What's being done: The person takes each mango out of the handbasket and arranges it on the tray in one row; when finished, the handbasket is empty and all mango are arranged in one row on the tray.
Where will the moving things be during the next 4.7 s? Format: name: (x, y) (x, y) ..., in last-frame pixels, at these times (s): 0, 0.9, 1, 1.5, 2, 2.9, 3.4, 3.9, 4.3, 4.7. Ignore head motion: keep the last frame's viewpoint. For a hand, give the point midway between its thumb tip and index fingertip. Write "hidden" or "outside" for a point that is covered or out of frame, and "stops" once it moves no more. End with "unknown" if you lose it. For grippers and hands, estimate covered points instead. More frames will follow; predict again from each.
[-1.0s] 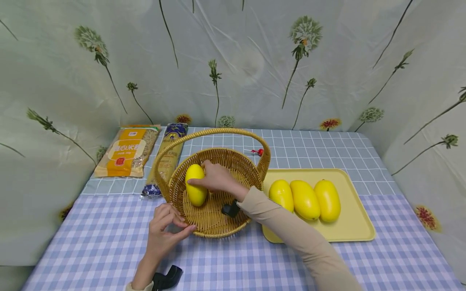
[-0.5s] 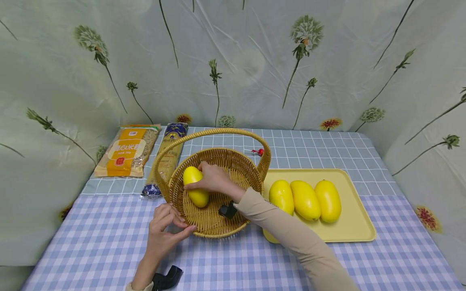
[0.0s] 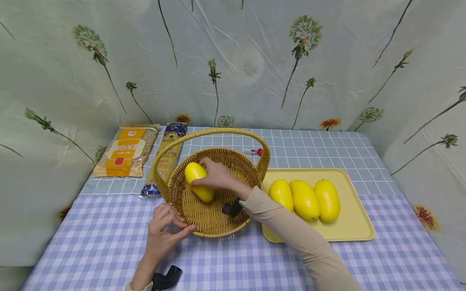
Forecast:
yellow mango: (199, 182) (213, 172) (216, 174) (240, 184) (285, 188) (348, 181) (353, 191) (349, 195) stops
right hand: (192, 176) (204, 165) (208, 166) (236, 177) (286, 182) (355, 174) (363, 184) (361, 189) stops

